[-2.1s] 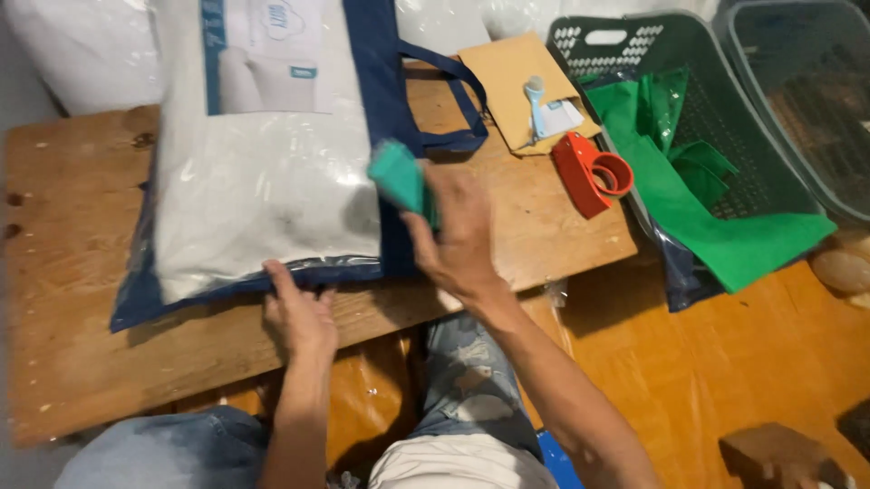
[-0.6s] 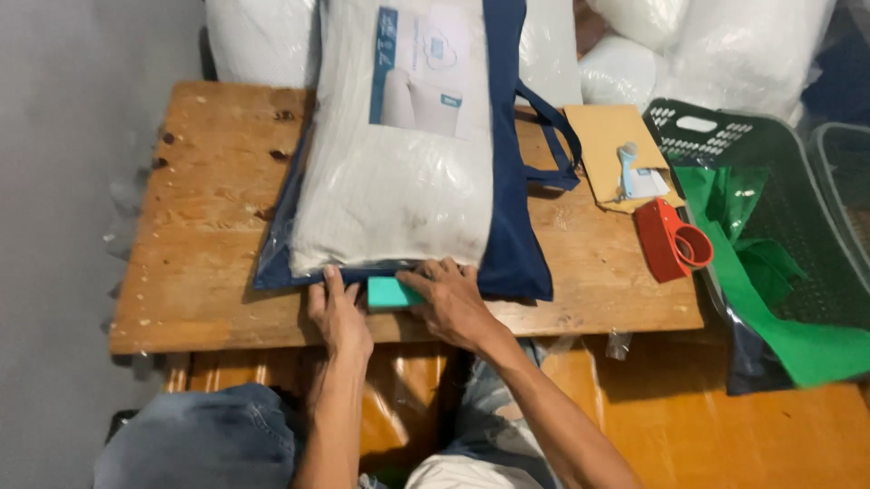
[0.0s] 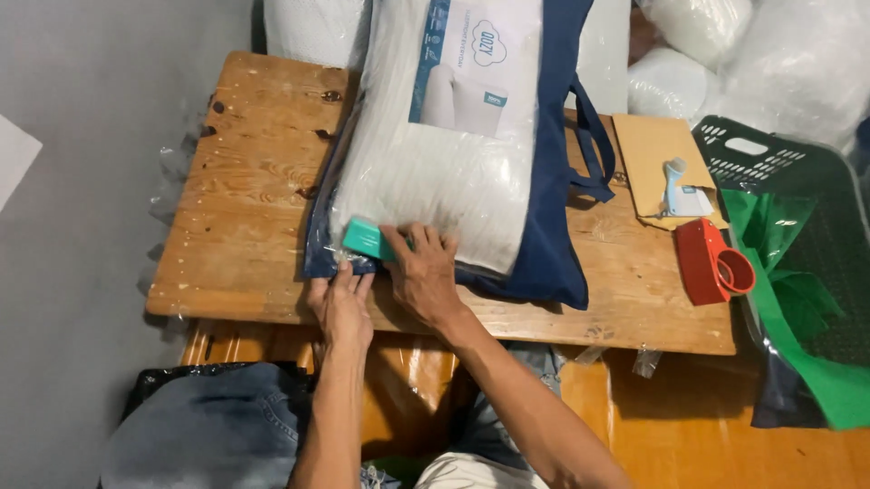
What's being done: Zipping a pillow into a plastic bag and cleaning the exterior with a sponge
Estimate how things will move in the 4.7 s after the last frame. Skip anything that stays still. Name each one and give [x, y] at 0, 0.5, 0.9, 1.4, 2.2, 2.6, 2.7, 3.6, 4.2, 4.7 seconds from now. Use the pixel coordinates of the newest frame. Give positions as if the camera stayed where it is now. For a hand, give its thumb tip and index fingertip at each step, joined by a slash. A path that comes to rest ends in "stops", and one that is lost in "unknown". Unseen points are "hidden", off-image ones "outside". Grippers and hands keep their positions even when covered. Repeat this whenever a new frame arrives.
teal sponge: [370, 240] [368, 191] [332, 247] [325, 206] [301, 277] [354, 227] [348, 250] [388, 271] [467, 273] [487, 244]
left hand: [346, 257]/[330, 247] [313, 260]/[313, 282] [308, 261]/[321, 275] [308, 270]/[310, 281] [280, 264]/[293, 260] [304, 257]/[311, 263] [304, 256]/[311, 262] [302, 255]/[308, 250] [294, 259]/[307, 254] [374, 259]/[373, 258]
right hand: [388, 265]/[383, 233] [384, 226]/[382, 174] [350, 274]/[340, 238] [331, 225]/[332, 203] [325, 302]/[314, 258] [371, 257]/[366, 217] [366, 277]/[361, 240] [414, 301]/[393, 256] [477, 298]/[465, 252] [469, 272]/[476, 225]

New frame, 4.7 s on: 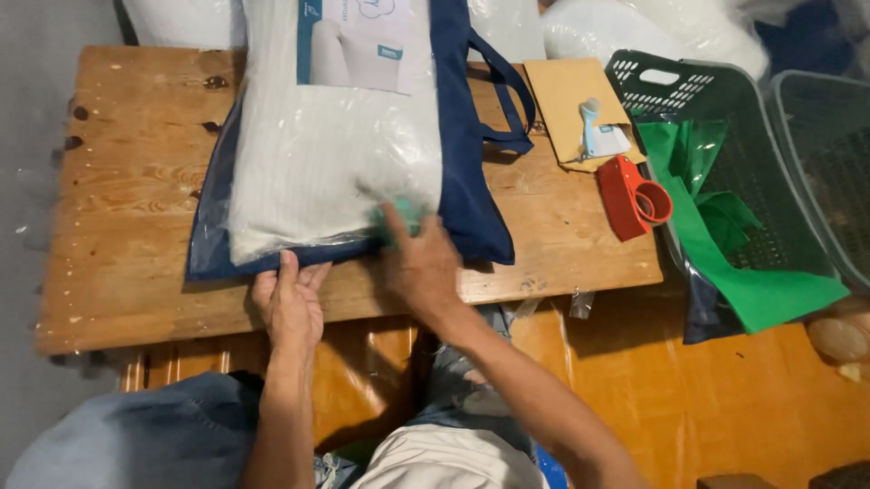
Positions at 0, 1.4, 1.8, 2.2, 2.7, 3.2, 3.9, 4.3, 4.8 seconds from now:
white pillow in navy and clear plastic bag: [351, 92] [350, 100] [354, 101] [356, 104] [357, 98] [357, 103] [359, 108] [353, 108] [367, 108]
teal sponge: [397, 217] [215, 123] [194, 321] [315, 228] [374, 115] [413, 281] [451, 240] [506, 249] [505, 229]
left hand: [287, 253]/[287, 252] [285, 257]/[293, 267] [284, 258]/[300, 270] [277, 262]/[289, 277] [304, 254]/[308, 262] [329, 256]/[321, 268] [356, 260]/[342, 267] [349, 261]/[343, 263] [359, 251]/[335, 292]
right hand: [386, 249]/[380, 200] [251, 153]/[216, 120] [254, 326]/[194, 285] [353, 233]/[319, 210] [407, 138]/[383, 100] [446, 285]/[419, 267] [477, 244]/[452, 227] [522, 275]/[518, 245] [498, 253]/[522, 221]

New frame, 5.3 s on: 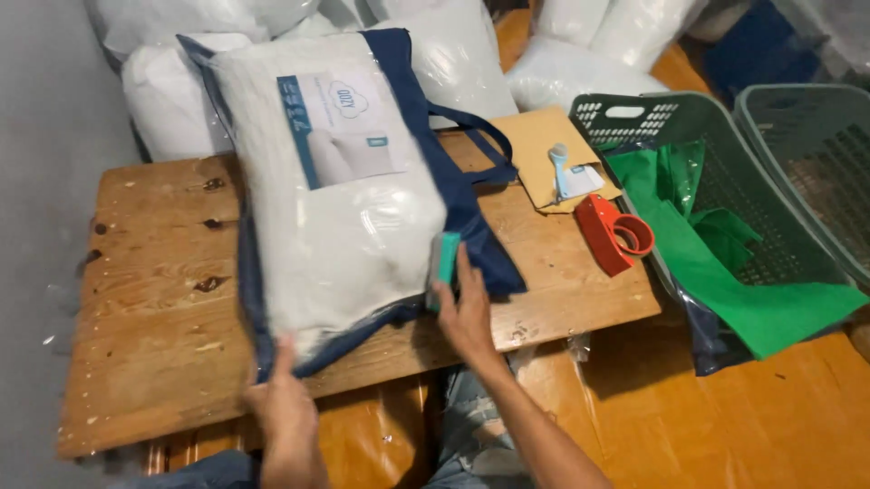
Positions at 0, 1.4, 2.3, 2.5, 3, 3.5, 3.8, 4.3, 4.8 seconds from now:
white pillow in navy and clear plastic bag: [347, 187] [328, 191] [314, 197] [321, 201] [324, 199] [326, 199] [328, 191] [335, 198] [321, 197]
teal sponge: [444, 268] [378, 261] [508, 217] [530, 224] [450, 201] [378, 213] [234, 342] [197, 357] [161, 353]
left hand: [286, 335]/[270, 350] [183, 282]/[165, 310] [194, 298]/[172, 323] [197, 299]/[182, 322] [187, 319]/[183, 350] [183, 348]/[186, 362] [163, 353]/[174, 364] [171, 359]/[178, 371] [129, 387]/[167, 381]
right hand: [441, 284]/[463, 245] [371, 284]/[399, 249] [488, 227]/[538, 188] [519, 243]/[545, 200] [437, 223]/[467, 195] [365, 237]/[392, 204] [257, 366]/[241, 329] [217, 383]/[204, 339] [188, 379]/[167, 338]

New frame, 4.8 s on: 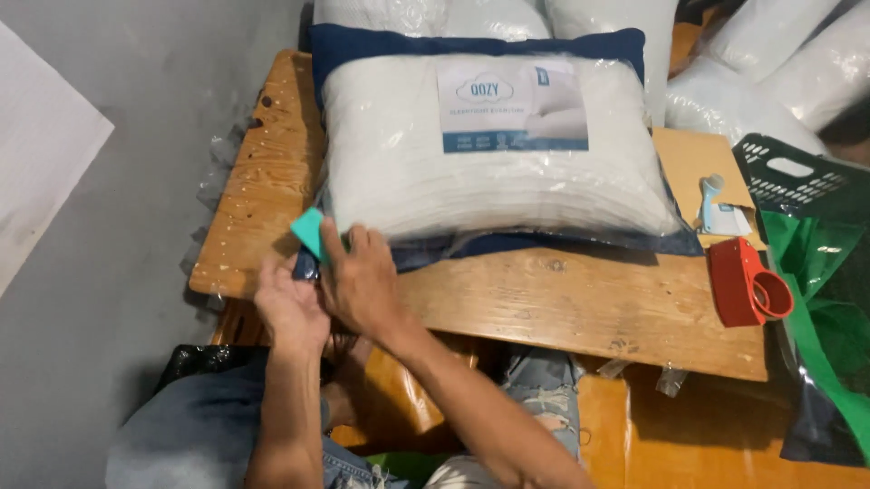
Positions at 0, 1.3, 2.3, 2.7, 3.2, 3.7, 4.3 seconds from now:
white pillow in navy and clear plastic bag: [492, 147] [527, 129] [514, 121] [516, 123] [526, 120] [520, 127] [522, 130]
teal sponge: [313, 234] [630, 122] [577, 291] [597, 307] [593, 216] [512, 289] [571, 321]
left hand: [268, 253]/[299, 260] [596, 283]/[553, 291] [449, 240]/[439, 238] [446, 237]/[438, 237] [457, 234]/[447, 247] [454, 246]/[449, 245] [456, 249]/[449, 247]
right hand: [325, 266]/[323, 222] [622, 146]/[658, 104] [602, 305]/[580, 283] [622, 305]/[593, 294] [565, 240]/[618, 199] [532, 302]/[512, 274] [578, 336]/[568, 313]

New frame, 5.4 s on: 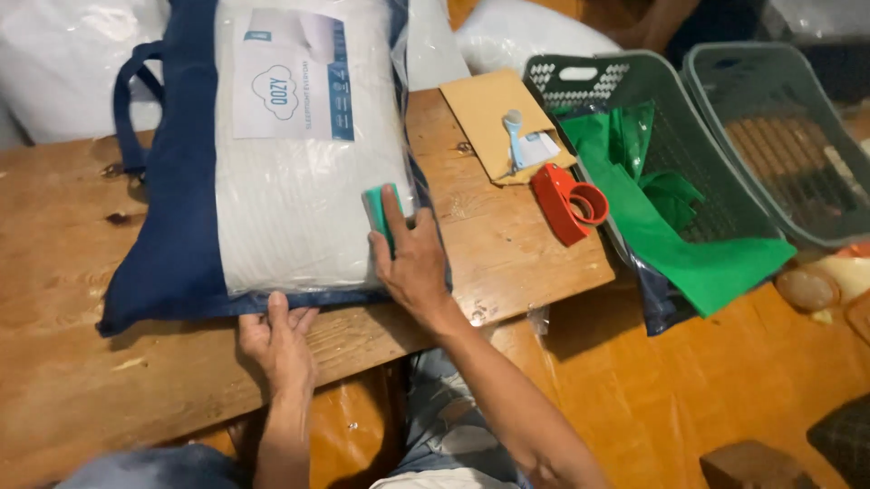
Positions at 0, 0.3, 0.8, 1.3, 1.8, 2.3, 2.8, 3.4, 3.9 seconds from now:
teal sponge: [385, 213] [440, 244] [280, 253] [301, 312] [228, 243] [235, 237] [230, 293] [215, 348] [184, 349]
left hand: [272, 296]/[267, 297] [276, 297]/[273, 309] [304, 312]/[307, 315] [233, 304]/[243, 308] [196, 317]/[211, 335] [209, 312]/[182, 316] [224, 331]/[205, 326] [187, 341]/[191, 342] [187, 336]/[161, 349]
right hand: [375, 233]/[387, 189] [433, 263]/[442, 226] [309, 270]/[287, 239] [321, 330]/[303, 300] [244, 271]/[238, 230] [255, 265]/[245, 222] [240, 320]/[239, 283] [236, 370]/[219, 330] [203, 367]/[172, 347]

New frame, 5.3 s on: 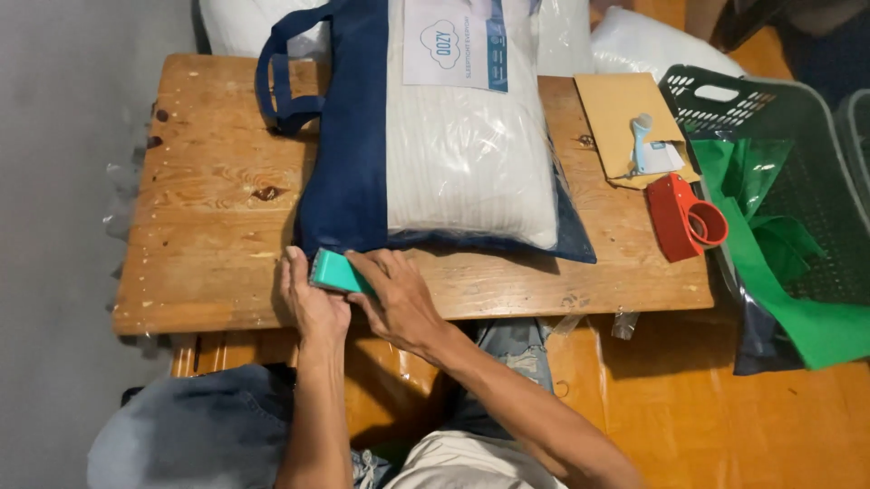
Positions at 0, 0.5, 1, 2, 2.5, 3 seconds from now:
white pillow in navy and clear plastic bag: [438, 92] [430, 97] [433, 95] [440, 93] [441, 102] [418, 125]
teal sponge: [341, 273] [361, 209] [371, 219] [494, 169] [550, 146] [539, 221]
left hand: [290, 250]/[295, 247] [336, 236]/[337, 238] [338, 241]/[340, 253] [367, 234]/[367, 243] [362, 243]/[353, 261] [296, 250]/[313, 266]
right hand: [349, 296]/[345, 257] [370, 237]/[371, 196] [385, 248]/[392, 213] [469, 199]/[488, 178] [548, 154]/[557, 130] [535, 232]/[560, 201]

